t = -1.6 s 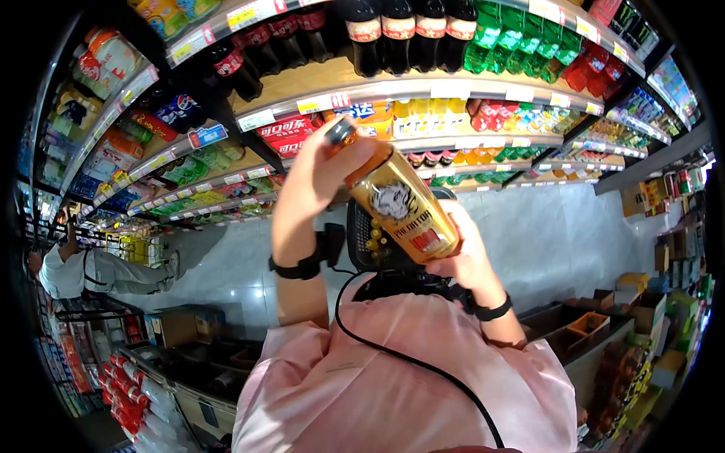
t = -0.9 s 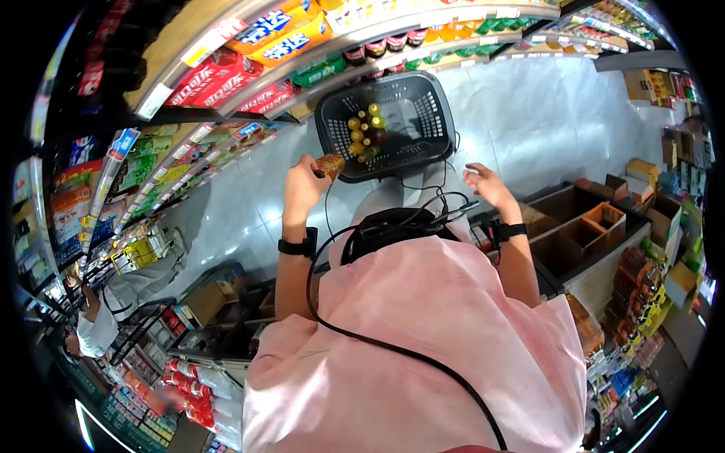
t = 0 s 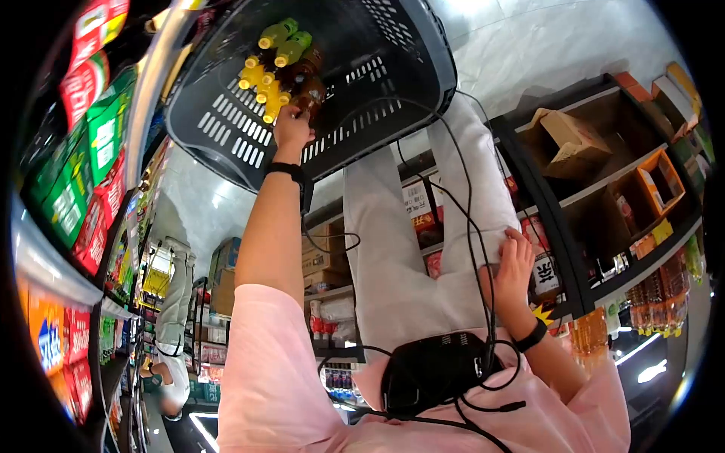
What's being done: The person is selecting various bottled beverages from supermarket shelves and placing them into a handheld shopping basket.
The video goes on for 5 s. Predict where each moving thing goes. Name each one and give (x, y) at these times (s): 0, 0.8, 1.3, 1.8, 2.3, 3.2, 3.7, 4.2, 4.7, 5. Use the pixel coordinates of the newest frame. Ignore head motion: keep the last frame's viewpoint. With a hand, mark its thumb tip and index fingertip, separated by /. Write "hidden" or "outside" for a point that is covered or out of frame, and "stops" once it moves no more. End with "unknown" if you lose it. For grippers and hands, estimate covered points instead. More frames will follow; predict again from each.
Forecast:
left hand: (309, 109)/(301, 108) (312, 113)/(308, 108) (272, 337)/(271, 327) (269, 304)/(269, 300) (238, 423)/(230, 404) unknown
right hand: (489, 261)/(504, 244) (490, 262)/(500, 245) (440, 280)/(464, 262) (458, 286)/(461, 257) (487, 228)/(490, 207) (615, 208)/(609, 180) (603, 208)/(597, 184) (627, 214)/(632, 175) unknown

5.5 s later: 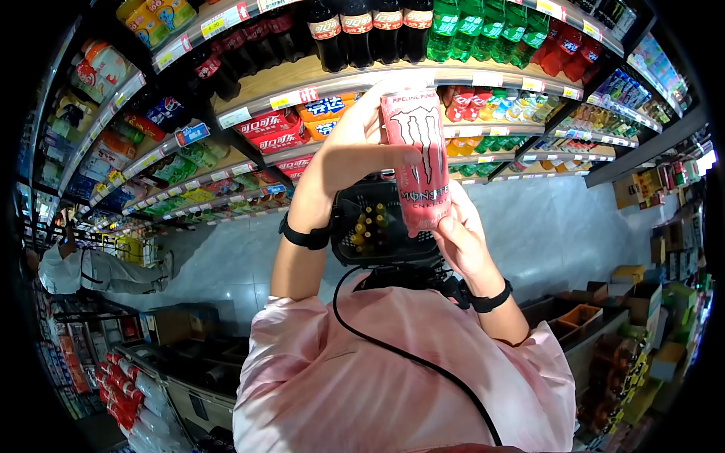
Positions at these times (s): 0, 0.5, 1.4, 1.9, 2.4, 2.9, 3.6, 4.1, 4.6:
pink Monster can: (418, 159) (418, 159) (425, 165) (429, 165) (432, 172) (430, 182) (391, 212) (392, 221) (394, 210)
left hand: (420, 146)/(417, 84) (387, 105)/(406, 86) (436, 196)/(421, 87) (456, 182)/(429, 103) (462, 170)/(443, 113) (455, 157)/(445, 125) (398, 208)/(395, 185) (402, 222)/(392, 212) (398, 211)/(397, 202)
right hand: (447, 216)/(423, 172) (461, 212)/(416, 181) (471, 209)/(415, 195) (471, 200)/(419, 195) (470, 203)/(420, 200) (470, 208)/(418, 205) (468, 228)/(469, 217) (446, 287)/(455, 278) (457, 272)/(464, 263)

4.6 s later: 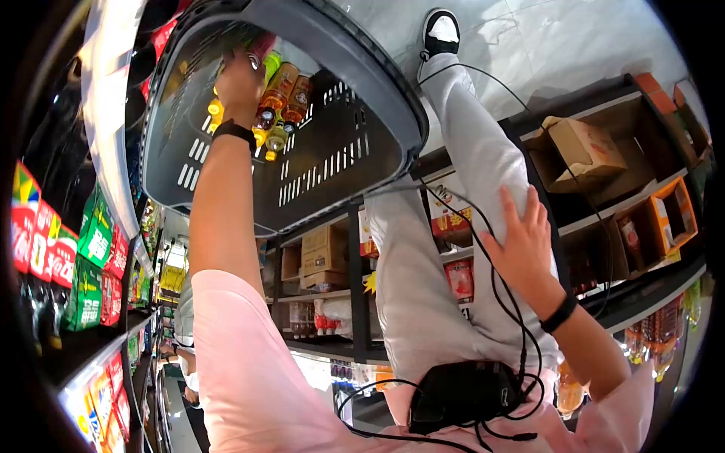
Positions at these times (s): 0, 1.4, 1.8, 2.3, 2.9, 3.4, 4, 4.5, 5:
pink Monster can: (259, 49) (244, 62) (253, 74) (243, 116) outside hidden hidden hidden hidden
left hand: (262, 61)/(240, 50) (252, 55)/(230, 55) (245, 84)/(218, 84) (241, 127)/(209, 123) outside unknown
right hand: (488, 227)/(504, 182) (508, 210)/(522, 163) (496, 219)/(515, 179) (470, 233)/(493, 203) (415, 451)/(444, 436) unknown

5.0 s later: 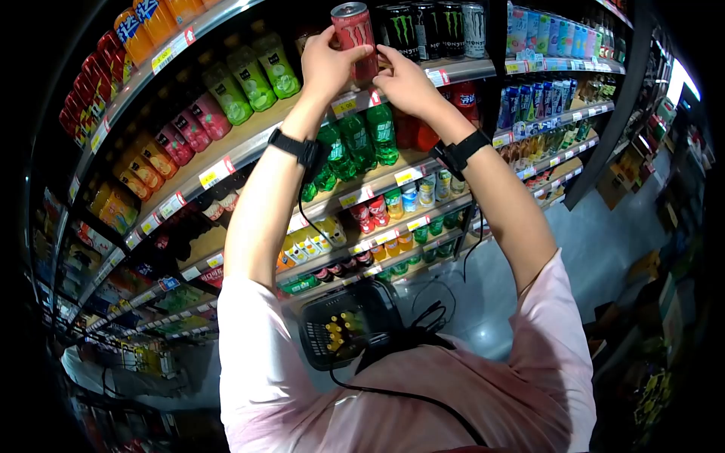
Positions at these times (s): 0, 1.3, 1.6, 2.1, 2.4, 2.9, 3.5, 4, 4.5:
pink Monster can: (356, 43) (372, 42) (379, 51) (379, 52) (378, 53) (378, 53) (378, 53) (378, 53) hidden
yellow-capped cola bottle: (218, 216) (218, 216) (218, 216) (218, 216) (218, 216) (218, 216) (218, 216) (217, 215) (205, 235)
left hand: (365, 48)/(345, 30) (388, 47)/(362, 32) (389, 56)/(369, 42) (378, 277)/(371, 290) (382, 317)/(376, 321) (333, 361)/(332, 364) (240, 318)/(238, 310) (205, 207)/(199, 206) (185, 234)/(186, 225)
right hand: (374, 76)/(378, 47) (408, 115)/(394, 85) (420, 120)/(404, 84) (533, 197)/(529, 194) (493, 300)/(495, 298) (423, 377)/(425, 376) (368, 373)/(374, 373) (369, 375)/(374, 375) (379, 379)/(383, 375)

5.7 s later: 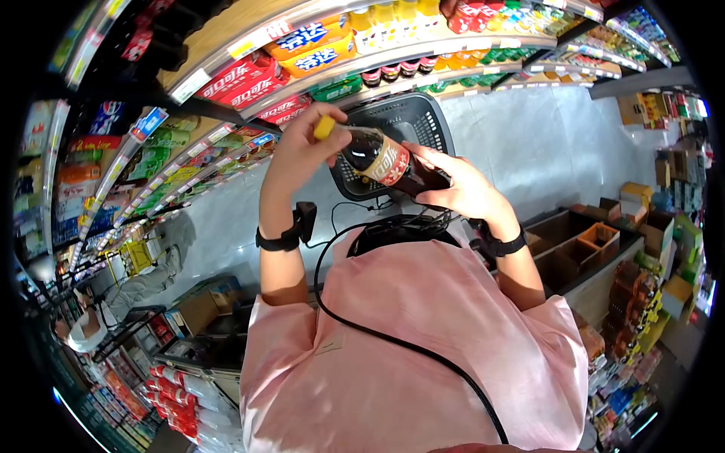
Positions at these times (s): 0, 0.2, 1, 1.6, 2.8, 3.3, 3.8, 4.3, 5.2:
yellow-capped cola bottle: (387, 161) (405, 162) (393, 149) (379, 133) stops
yellow-capped cola bottle: hidden hidden hidden hidden hidden outside outside (350, 87) (396, 163)
left hand: (348, 124)/(344, 116) (386, 149)/(383, 140) (403, 147)/(400, 146) (387, 131)/(383, 124) (364, 135)/(361, 139) outside outside (348, 84)/(321, 11) (376, 149)/(360, 129)
right hand: (425, 198)/(407, 140) (442, 173)/(424, 137) (465, 216)/(467, 208) (468, 204)/(472, 197) (457, 203)/(458, 200) (456, 208)/(453, 204) (456, 209)/(455, 204) (420, 182)/(394, 116) (462, 158)/(452, 136)

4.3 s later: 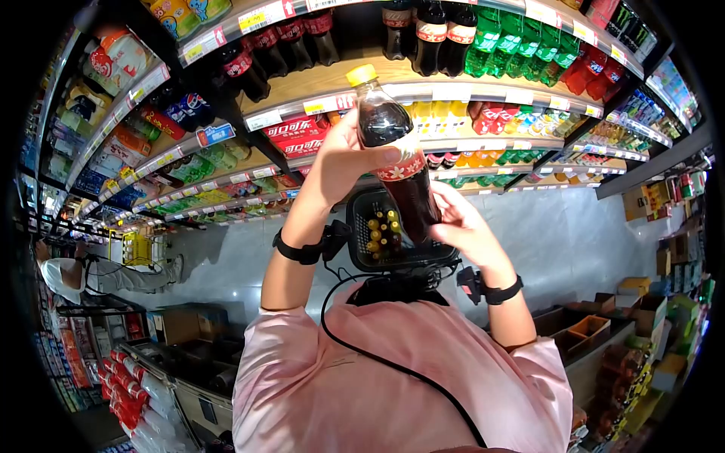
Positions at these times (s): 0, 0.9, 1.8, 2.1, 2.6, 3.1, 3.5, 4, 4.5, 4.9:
yellow-capped cola bottle: (395, 156) (410, 223) (414, 225) (408, 222) (411, 220) (404, 213) stops
yellow-capped cola bottle: (429, 36) (429, 36) (429, 36) (429, 36) (429, 36) (429, 36) (429, 36) (419, 38) (394, 61) (410, 182)
left hand: (401, 149)/(392, 105) (399, 209)/(391, 192) (415, 229)/(414, 227) (408, 226)/(405, 221) (413, 222)/(405, 218) (424, 206)/(418, 210) (429, 39)/(413, 21) (436, 22)/(405, 10) (397, 46)/(373, 21) (387, 131)/(397, 135)
right hand: (428, 223)/(419, 180) (462, 233)/(458, 216) (455, 313)/(465, 304) (460, 309)/(469, 302) (462, 306)/(471, 300) (445, 298)/(452, 294) (452, 285)/(449, 281) (453, 290)/(454, 290) (490, 246)/(487, 243) (432, 232)/(428, 200)

